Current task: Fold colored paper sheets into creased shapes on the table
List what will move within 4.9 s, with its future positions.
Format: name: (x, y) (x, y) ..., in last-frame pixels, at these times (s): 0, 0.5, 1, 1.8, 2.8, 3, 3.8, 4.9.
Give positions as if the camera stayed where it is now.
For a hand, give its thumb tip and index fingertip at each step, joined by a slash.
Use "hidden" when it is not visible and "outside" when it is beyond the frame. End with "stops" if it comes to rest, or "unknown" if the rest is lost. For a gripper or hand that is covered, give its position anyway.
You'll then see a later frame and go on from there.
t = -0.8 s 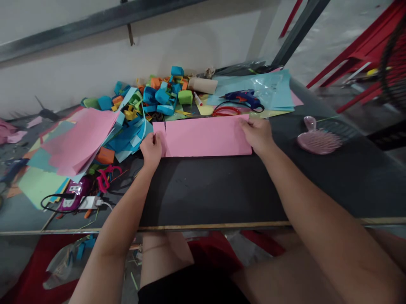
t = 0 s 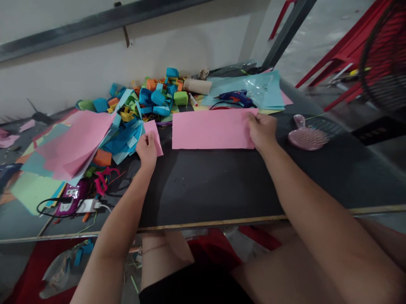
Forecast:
large pink paper sheet: (214, 129) (213, 130) (205, 132) (191, 136) (191, 139) (191, 138) (191, 142) (187, 139)
narrow pink paper strip: (154, 138) (140, 141) (131, 144) stops
left hand: (151, 132)/(154, 139) (134, 135)/(127, 128) (175, 137)/(169, 132) (178, 138)/(175, 134) (185, 144)/(183, 141) (185, 143)/(182, 140) (183, 145)/(180, 147) (181, 144)/(179, 143)
right hand: (247, 115)/(254, 127) (244, 112)/(251, 125) (237, 113)/(241, 125) (199, 131)/(200, 125) (198, 138)/(198, 132) (197, 138)/(198, 132) (208, 123)/(212, 138) (200, 135)/(205, 142)

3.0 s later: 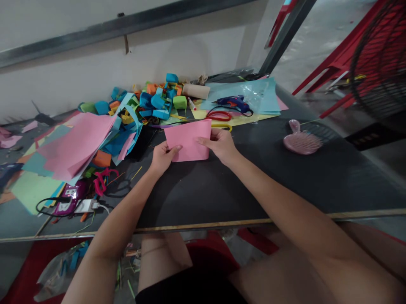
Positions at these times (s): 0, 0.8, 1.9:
right hand: (195, 141)/(195, 135) (205, 127)/(209, 141) (197, 139)/(203, 145)

